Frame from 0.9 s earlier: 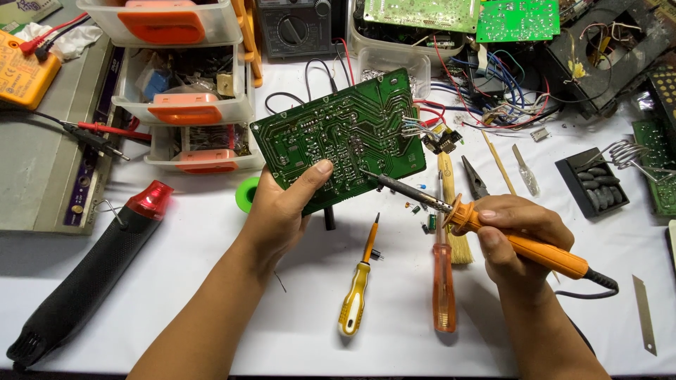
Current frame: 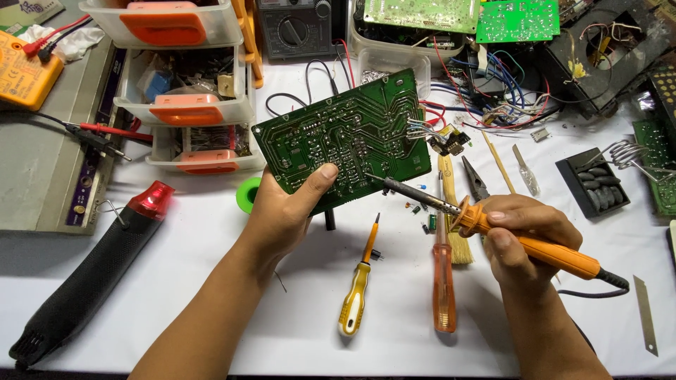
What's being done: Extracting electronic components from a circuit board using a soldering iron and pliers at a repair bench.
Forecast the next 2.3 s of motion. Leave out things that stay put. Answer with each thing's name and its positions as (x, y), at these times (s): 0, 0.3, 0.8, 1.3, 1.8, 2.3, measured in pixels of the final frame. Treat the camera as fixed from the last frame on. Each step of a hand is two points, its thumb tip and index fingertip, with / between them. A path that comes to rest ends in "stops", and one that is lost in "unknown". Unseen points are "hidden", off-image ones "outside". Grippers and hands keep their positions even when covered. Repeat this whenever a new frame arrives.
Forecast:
orange-handled soldering iron: (496, 229) (497, 229) (499, 230) (518, 222) (508, 227) (499, 227)
right hand: (498, 229)/(499, 222) (500, 229)/(500, 223) (503, 230)/(506, 224) (536, 228)/(538, 220) (512, 228)/(515, 223) (504, 228)/(505, 220)

